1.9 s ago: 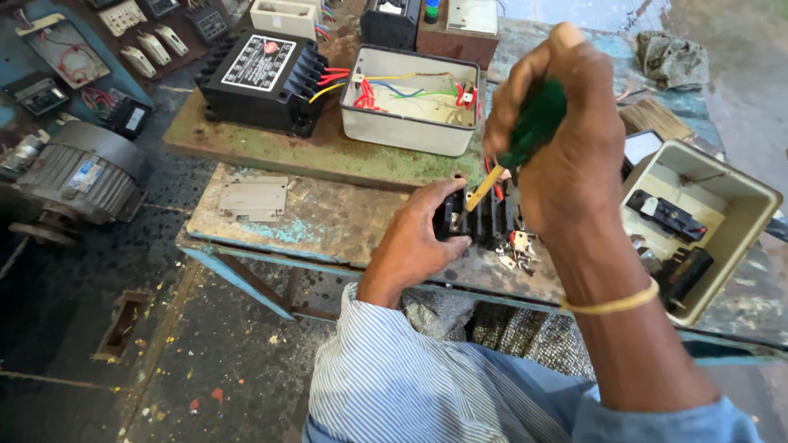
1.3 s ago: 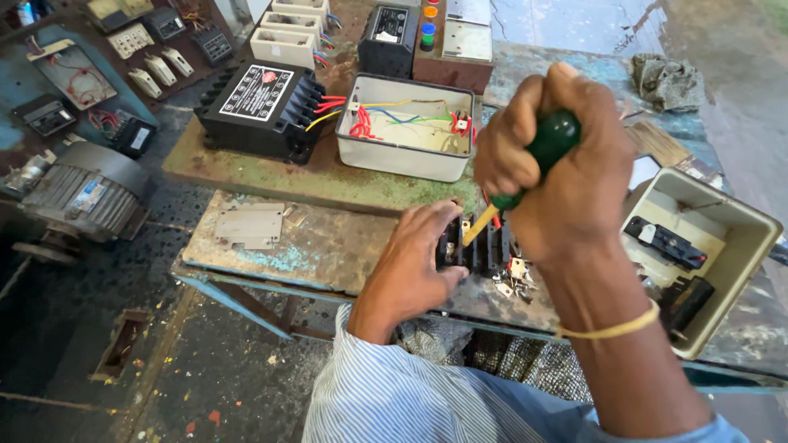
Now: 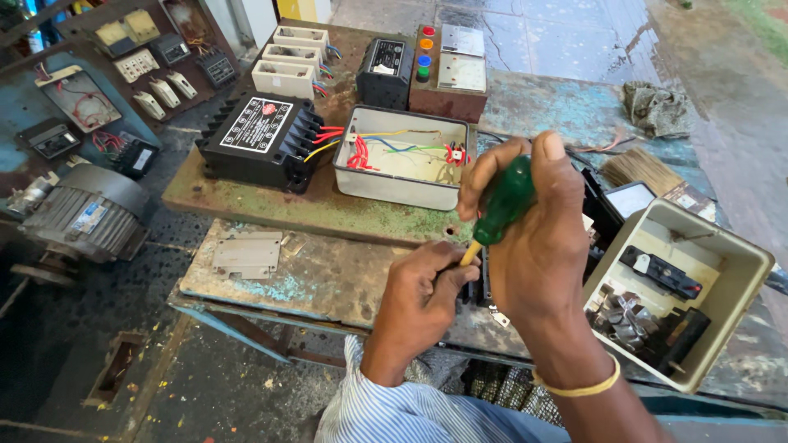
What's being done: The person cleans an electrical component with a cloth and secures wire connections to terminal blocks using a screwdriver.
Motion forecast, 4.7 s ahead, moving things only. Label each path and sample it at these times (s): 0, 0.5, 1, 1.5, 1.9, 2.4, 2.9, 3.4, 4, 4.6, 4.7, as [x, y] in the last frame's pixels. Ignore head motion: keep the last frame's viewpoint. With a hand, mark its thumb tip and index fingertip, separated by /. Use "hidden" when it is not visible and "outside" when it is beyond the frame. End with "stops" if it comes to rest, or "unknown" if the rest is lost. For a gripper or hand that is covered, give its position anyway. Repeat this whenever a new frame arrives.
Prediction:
green-handled screwdriver: [490, 228] [490, 230] [495, 230] [457, 218] [466, 222] [471, 226] [481, 228] [474, 228] [477, 222] [483, 229] [488, 230]
black ribbed terminal block: [478, 283] [472, 288] [472, 290] hidden hidden hidden [462, 290] [462, 289] [463, 288] hidden hidden
left hand: [471, 269]/[475, 258] [469, 270]/[471, 259] [463, 278]/[469, 264] [455, 263]/[454, 251] [449, 275]/[456, 258] [448, 274]/[450, 264] [454, 278]/[454, 263] [451, 274]/[449, 264] [456, 275]/[458, 260] [448, 274]/[449, 263] [447, 280]/[452, 261]
right hand: [560, 144]/[488, 189] [567, 143]/[491, 190] [573, 164]/[480, 209] [435, 249]/[448, 221] [443, 254]/[459, 217] [448, 261]/[452, 236] [453, 258]/[460, 232] [450, 259]/[454, 235] [458, 253]/[458, 233] [450, 262]/[461, 233] [457, 258]/[462, 230]

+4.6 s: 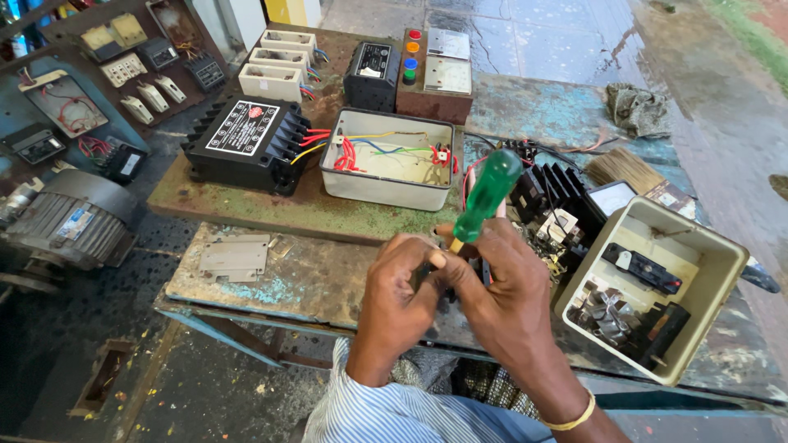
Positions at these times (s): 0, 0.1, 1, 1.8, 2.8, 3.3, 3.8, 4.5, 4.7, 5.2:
green-handled screwdriver: [469, 225] [474, 227] [473, 225] [477, 219] [470, 221] [482, 222] [483, 217] [472, 221] [480, 217] [477, 232]
left hand: [437, 271]/[437, 260] [436, 277]/[441, 258] [447, 274]/[446, 259] [428, 300]/[438, 262] [419, 292]/[443, 259] stops
right hand: [438, 258]/[448, 229] [444, 255]/[448, 227] [447, 252]/[447, 217] [451, 249]/[448, 215] [447, 254]/[439, 224] [452, 254]/[452, 214] [449, 252]/[453, 213] [454, 255]/[450, 219] [452, 252]/[454, 224] [446, 261]/[449, 232]

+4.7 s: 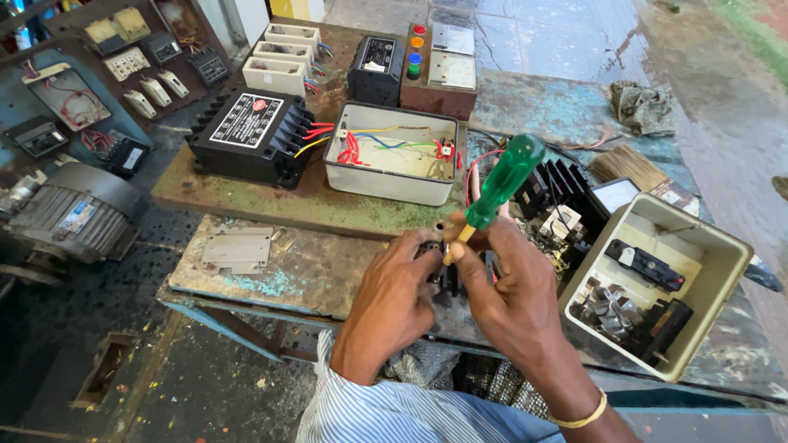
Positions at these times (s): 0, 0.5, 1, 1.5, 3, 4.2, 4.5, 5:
green-handled screwdriver: [481, 213] [479, 227] [475, 224] [480, 229] [483, 218] [593, 187] [681, 179] [656, 198]
left hand: [420, 289]/[440, 256] [418, 288]/[441, 251] [417, 289]/[444, 249] [420, 287]/[443, 251] [429, 286]/[437, 264] [431, 286]/[445, 257] [504, 327]/[517, 295] [530, 315]/[525, 302]
right hand: [453, 248]/[456, 219] [447, 257]/[451, 228] [450, 252]/[458, 229] [449, 253]/[455, 231] [455, 246]/[457, 207] [530, 218]/[536, 190] [610, 199]/[617, 180] [588, 217]/[598, 201]

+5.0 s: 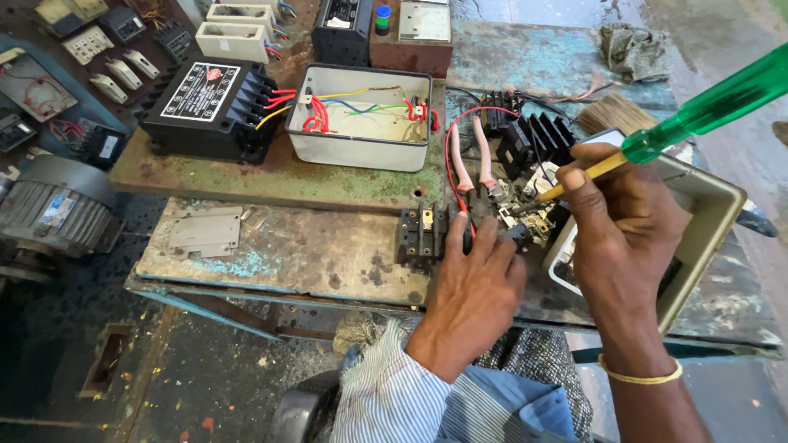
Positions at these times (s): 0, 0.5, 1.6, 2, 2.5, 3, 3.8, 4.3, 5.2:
green-handled screwdriver: [643, 145] [553, 138] [486, 109] [483, 116] [474, 124] [466, 126] [493, 94] [580, 86] [563, 151]
small brass terminal contact: [427, 219] [427, 219] [427, 219] [427, 219] hidden hidden [438, 204] hidden hidden
left hand: [515, 279]/[510, 266] [407, 217]/[411, 199] [437, 247]/[428, 205] [435, 239]/[426, 200] [428, 216]/[421, 211] [426, 218]/[420, 211] [432, 204]/[430, 198] [487, 225]/[488, 214] [495, 244]/[483, 211]
right hand: [570, 172]/[581, 153] [497, 168]/[501, 150] [459, 142]/[457, 139] [459, 137]/[456, 141] [453, 142]/[448, 152] [446, 147]/[443, 153] [465, 128]/[458, 124] [541, 126]/[537, 114] [546, 169]/[546, 156]

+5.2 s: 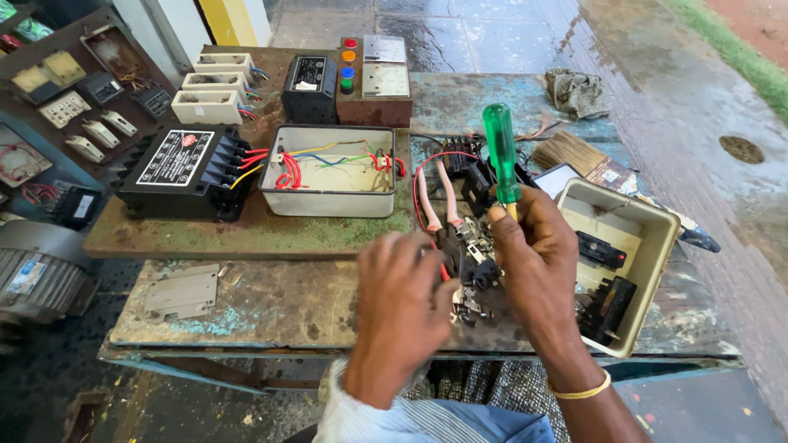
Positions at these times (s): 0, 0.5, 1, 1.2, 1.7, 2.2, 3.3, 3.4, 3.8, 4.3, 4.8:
green-handled screwdriver: [508, 193] [496, 211] [481, 232] [480, 235] [439, 262] [403, 268] [380, 266] stops
black ribbed terminal block: [402, 276] [405, 278] [401, 283] [398, 282] [377, 276] [362, 287] [338, 285] stops
left hand: [459, 282]/[445, 252] [406, 314]/[374, 235] [394, 318]/[381, 255] [390, 316]/[377, 254] [383, 312]/[352, 251] [369, 322]/[342, 255] [378, 297]/[385, 243] [387, 287]/[393, 239] [390, 265]/[399, 228] [382, 241]/[389, 202] [385, 237]/[390, 204]
right hand: [495, 211]/[495, 198] [483, 224]/[476, 216] [469, 242]/[463, 233] [470, 243]/[466, 243] [422, 276]/[431, 260] [403, 291]/[400, 253] [382, 287]/[379, 254] [376, 293]/[371, 253] [389, 292]/[395, 273] [380, 325]/[386, 314] [357, 382]/[355, 364]

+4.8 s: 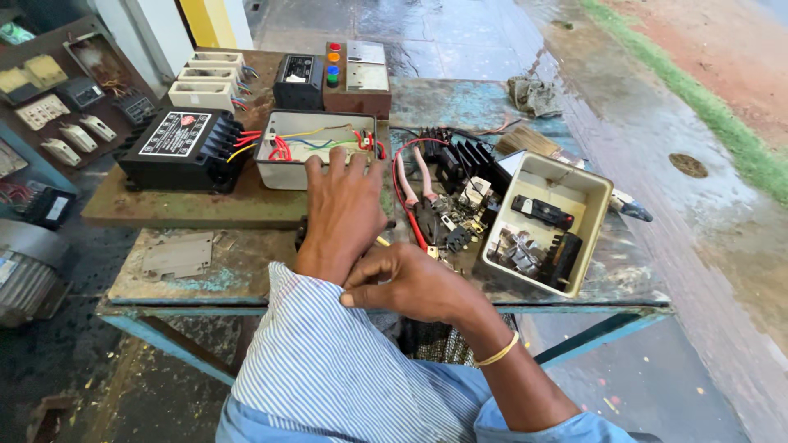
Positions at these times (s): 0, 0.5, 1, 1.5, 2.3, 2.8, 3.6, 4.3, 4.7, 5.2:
beige box with switch parts: [548, 223] [548, 223] [548, 223] [548, 223] [548, 223] [544, 222] [554, 224] [543, 213] [546, 210] [564, 191]
left hand: [370, 198]/[375, 169] [397, 211]/[400, 180] [341, 154]/[350, 125] [436, 184]/[460, 154] [519, 230]/[518, 179] [518, 216]/[512, 184] [496, 199]/[491, 184] [526, 197]/[519, 158] [532, 182]/[527, 157] [571, 162]/[565, 132]
right hand: [347, 306]/[345, 296] [392, 304]/[388, 302] [497, 375]/[476, 382] [394, 310]/[390, 307] [559, 180]/[585, 166] [593, 188]/[590, 173] [582, 177]/[582, 162] [570, 187]/[584, 171] [576, 179]/[576, 165] [545, 123]/[546, 112]

